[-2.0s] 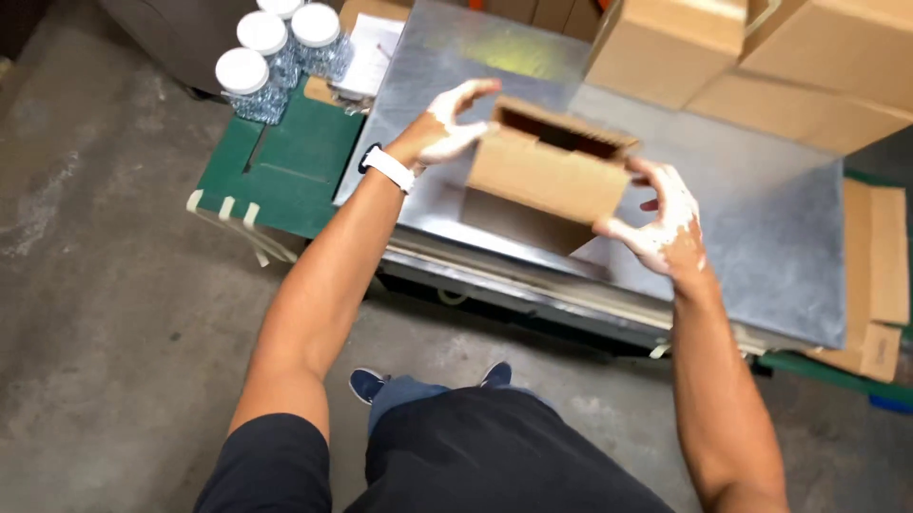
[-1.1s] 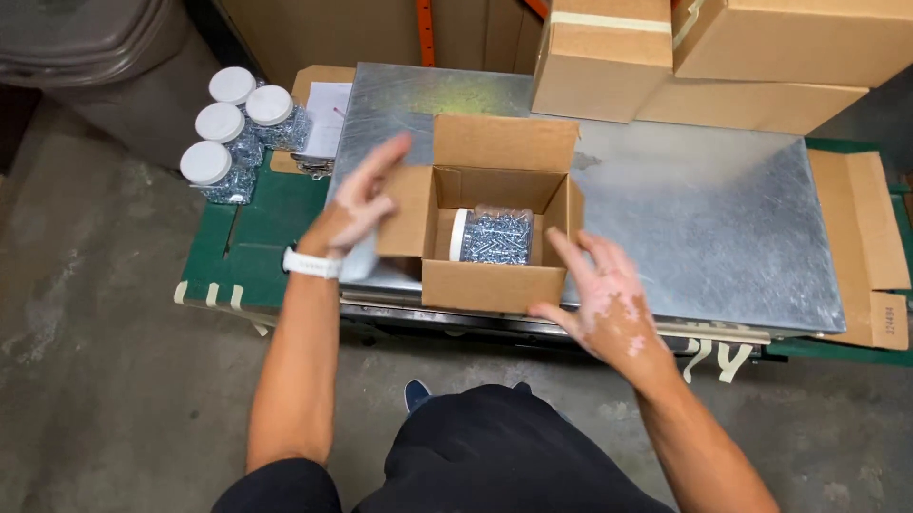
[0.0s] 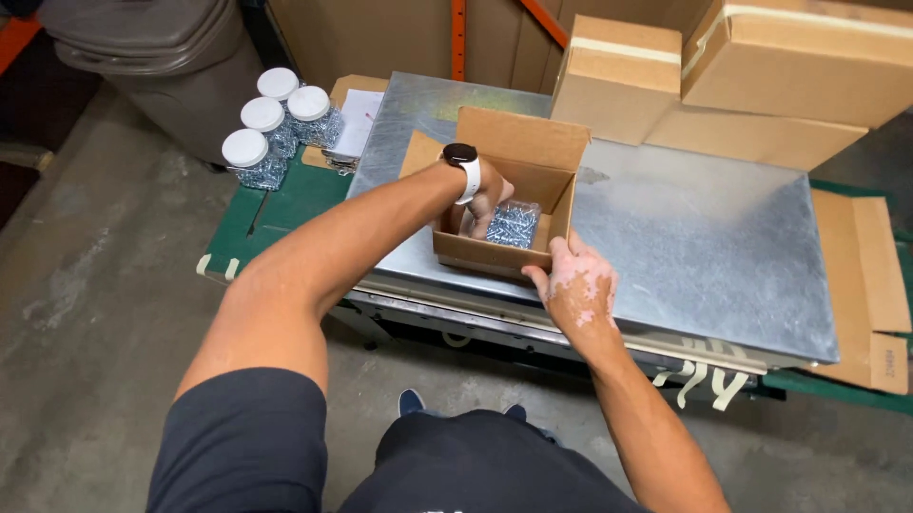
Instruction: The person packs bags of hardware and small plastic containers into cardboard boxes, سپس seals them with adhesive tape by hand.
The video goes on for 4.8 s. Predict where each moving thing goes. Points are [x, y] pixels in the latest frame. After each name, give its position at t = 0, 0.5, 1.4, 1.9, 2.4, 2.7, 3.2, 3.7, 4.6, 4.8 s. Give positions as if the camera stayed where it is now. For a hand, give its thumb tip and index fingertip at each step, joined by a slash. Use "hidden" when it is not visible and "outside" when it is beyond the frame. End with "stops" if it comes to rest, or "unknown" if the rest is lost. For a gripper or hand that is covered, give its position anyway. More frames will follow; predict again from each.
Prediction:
small cardboard box: [506, 197] [504, 196] [493, 192] [500, 196] [507, 195] [513, 187] [533, 197] [547, 201] [503, 180] [533, 173]
white-lidded jar of screws: [505, 224] [521, 222] [508, 215] [520, 222] [491, 184] [297, 93] [223, 204] [237, 196] stops
left hand: [464, 243]/[486, 206] [532, 237]/[515, 196] [521, 208]/[507, 164] [535, 223]/[551, 198] [467, 235]/[508, 144] [318, 163]/[303, 33] [202, 220]/[234, 176] [257, 212]/[221, 181] [463, 233]/[467, 183] [504, 235]/[487, 182]
right hand: [526, 272]/[556, 265] [535, 272]/[560, 261] [528, 263]/[553, 256] [524, 273]/[551, 264] [521, 269]/[550, 260] [515, 261]/[559, 253] [525, 271]/[572, 279] [542, 276]/[587, 286] [524, 294]/[601, 203] [550, 285]/[581, 233]

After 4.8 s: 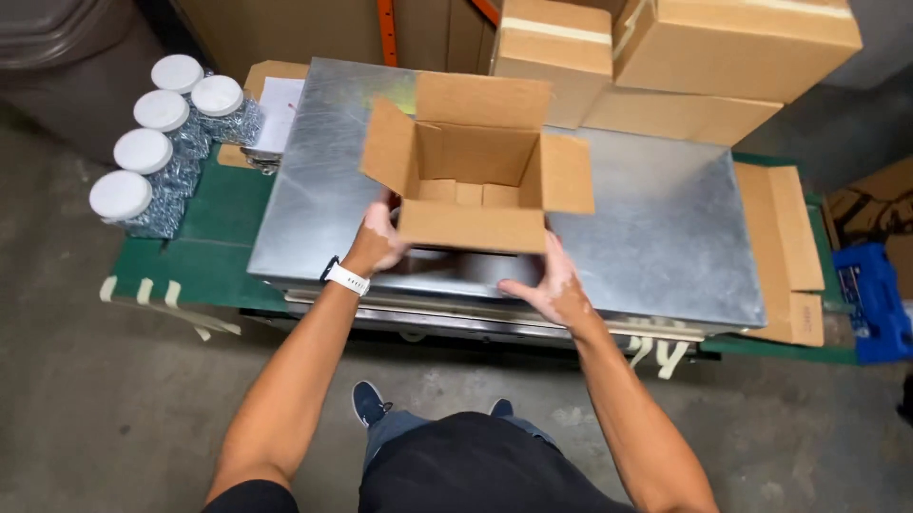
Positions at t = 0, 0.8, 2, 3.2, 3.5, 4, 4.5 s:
small cardboard box: [475, 168] [531, 203] [508, 211] [517, 201] [484, 171] [491, 183] hidden
short strip of masking tape: hidden [531, 187] [490, 192] [609, 198] [697, 288] [438, 437] [186, 385]
left hand: [451, 237]/[428, 180] [476, 239]/[456, 228] [398, 177]/[403, 174] [607, 150]/[595, 158] [680, 275]/[692, 269] [362, 343]/[366, 340] [194, 348]/[192, 336]
right hand: [502, 283]/[529, 227] [576, 176]/[580, 183] [528, 287]/[606, 190] [482, 260]/[562, 185] [508, 232]/[568, 184] [481, 254]/[563, 183] unknown

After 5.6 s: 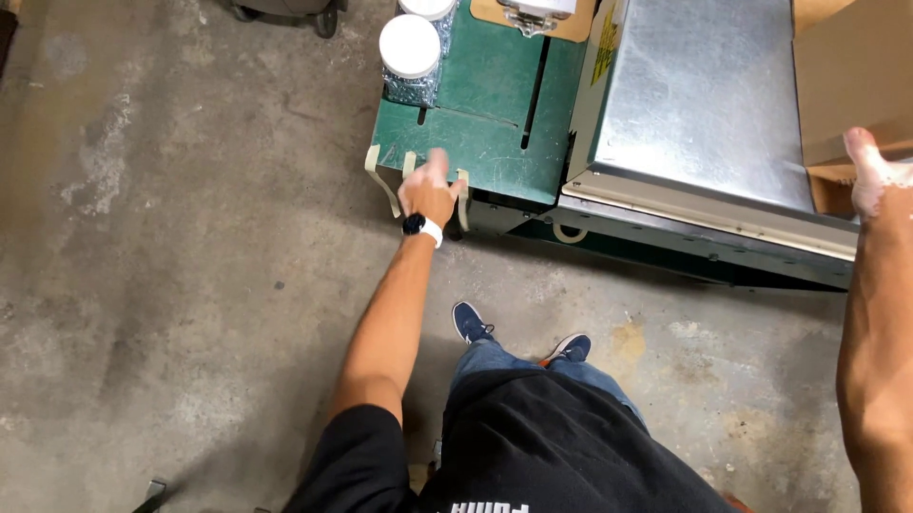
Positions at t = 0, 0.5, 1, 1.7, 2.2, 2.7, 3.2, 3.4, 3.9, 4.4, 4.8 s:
small cardboard box: hidden [906, 79] [881, 96] [831, 96] outside [878, 137] [841, 196] [872, 176] [829, 188] outside outside
left hand: [463, 179]/[434, 163] [462, 179]/[467, 181] [786, 30]/[773, 1] [859, 2]/[830, 12] outside [804, 225]/[902, 188] [802, 306]/[857, 219] [817, 214]/[862, 139] [733, 156]/[748, 148] outside outside

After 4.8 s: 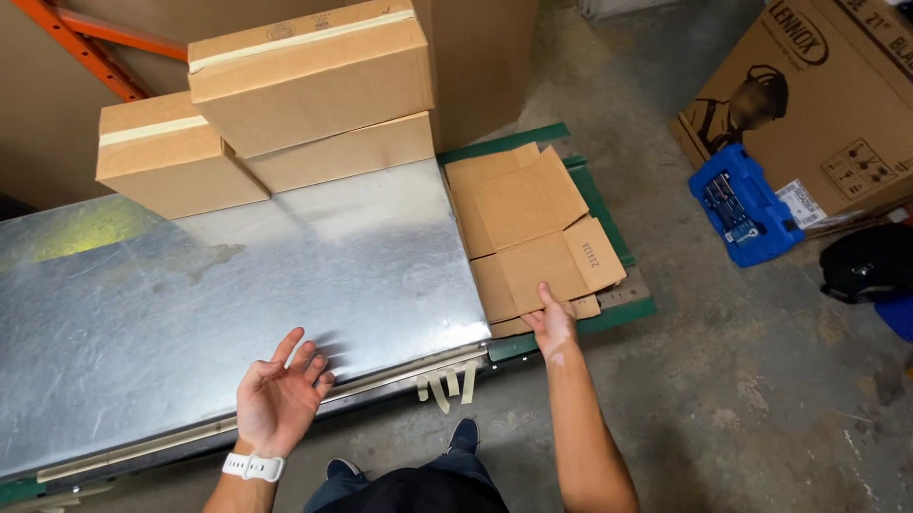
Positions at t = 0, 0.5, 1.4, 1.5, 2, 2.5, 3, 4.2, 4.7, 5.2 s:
long cardboard box: [314, 74] [314, 74] [252, 152] [213, 261] [124, 373] [135, 364] [171, 348] [51, 375] [18, 367] [35, 356]
long strip of masking tape: [302, 38] [302, 38] [302, 38] [302, 38] [302, 38] [271, 290] [235, 305] outside outside outside
left hand: [283, 364]/[299, 334] [202, 304]/[248, 275] [147, 230]/[108, 202] [105, 331]/[66, 301] outside/[5, 401] [48, 398]/[63, 388] [8, 397]/[40, 383] outside unknown
right hand: [542, 282]/[542, 283] [531, 262]/[535, 296] [361, 119]/[378, 82] [324, 224]/[339, 191] [219, 328]/[236, 316] [215, 331]/[231, 321] [205, 337]/[231, 328] [112, 425]/[174, 329] [104, 425]/[164, 329] [122, 415]/[154, 329]

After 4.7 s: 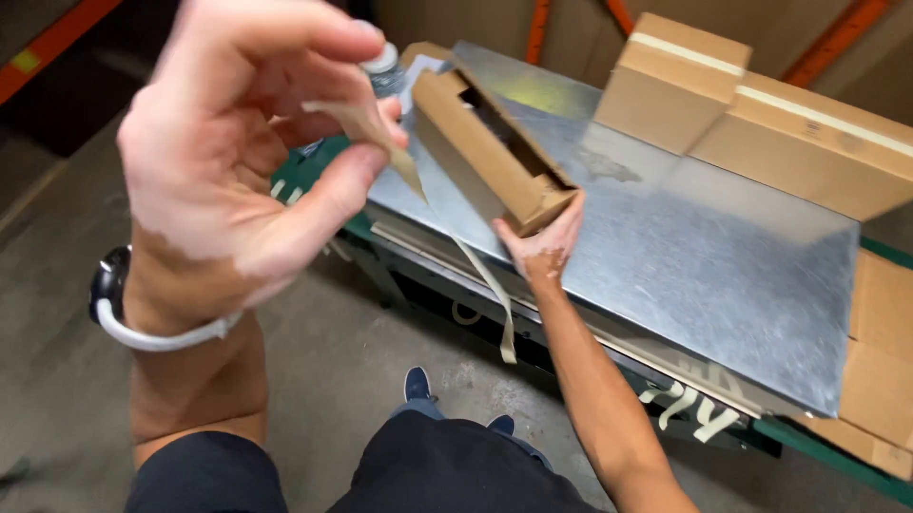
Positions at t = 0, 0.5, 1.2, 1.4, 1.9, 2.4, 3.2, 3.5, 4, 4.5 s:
long cardboard box: [492, 147] [498, 147] [511, 187] [499, 187] [500, 189] [492, 185] [495, 151] [497, 149] [535, 160] [530, 166]
long strip of masking tape: [459, 245] [287, 314] [337, 252] [334, 245] [348, 246] stops
left hand: [374, 115]/[324, 24] [283, 267]/[280, 266] [340, 237]/[338, 238] [340, 229]/[342, 232] [348, 224]/[347, 225] [346, 218]/[345, 221] [366, 98]/[352, 97] [445, 94]/[443, 45] [487, 95]/[470, 115] [448, 107]/[456, 76]
right hand: [496, 223]/[580, 190] [503, 225]/[590, 186] [519, 192]/[564, 175] [496, 194]/[572, 171] [505, 198]/[552, 166] [498, 198]/[550, 163] [513, 211]/[559, 173] [558, 208]/[546, 201] [557, 230]/[591, 213] [570, 244]/[605, 239]

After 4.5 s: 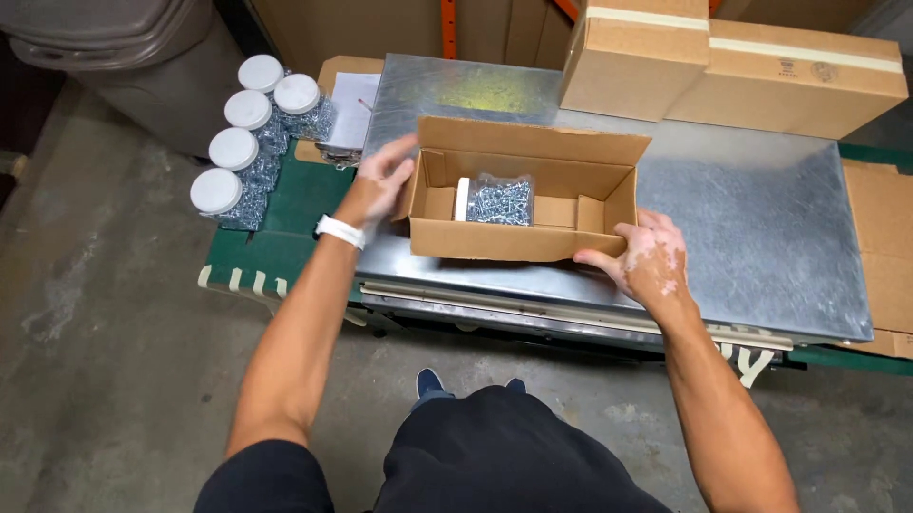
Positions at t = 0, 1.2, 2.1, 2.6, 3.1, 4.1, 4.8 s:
long cardboard box: [521, 192] [515, 184] [536, 179] [574, 200] [579, 193] [582, 167] [567, 211]
white-lidded jar of screws: [495, 201] [524, 199] [354, 144] [280, 160] [280, 154] [291, 164] [291, 164]
left hand: [414, 157]/[410, 118] [541, 201]/[484, 175] [407, 132]/[338, 69] [310, 169]/[292, 135] [330, 175]/[298, 127] [438, 188]/[431, 194] [478, 161]/[458, 177]
right hand: [582, 258]/[614, 240] [573, 251]/[608, 242] [577, 255]/[619, 231] [605, 265]/[640, 269] [615, 263]/[650, 263] [724, 250]/[787, 159] [628, 267]/[663, 174]

